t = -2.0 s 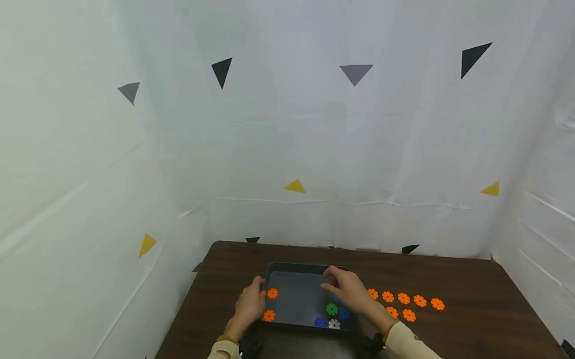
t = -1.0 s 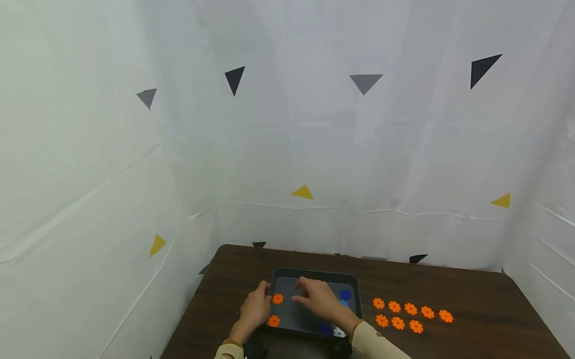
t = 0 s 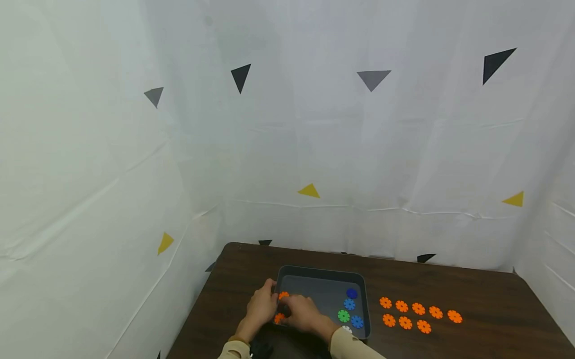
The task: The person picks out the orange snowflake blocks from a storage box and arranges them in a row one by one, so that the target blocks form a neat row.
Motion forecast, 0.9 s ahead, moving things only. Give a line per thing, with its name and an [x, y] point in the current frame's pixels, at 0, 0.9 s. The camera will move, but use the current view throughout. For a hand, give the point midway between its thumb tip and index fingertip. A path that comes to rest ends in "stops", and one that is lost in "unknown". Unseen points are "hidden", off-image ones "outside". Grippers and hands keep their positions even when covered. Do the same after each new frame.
orange snowflake block: [279, 318] [302, 304]
right hand: [282, 310] [301, 297]

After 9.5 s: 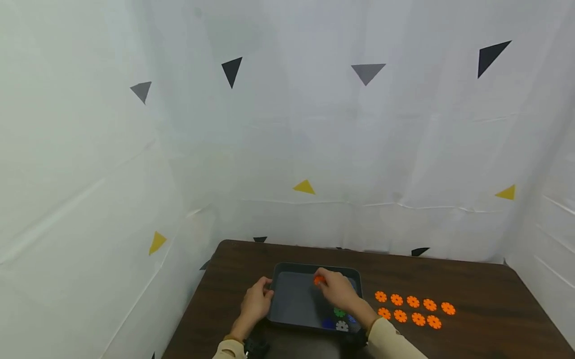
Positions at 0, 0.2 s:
orange snowflake block: [319, 280] [330, 277]

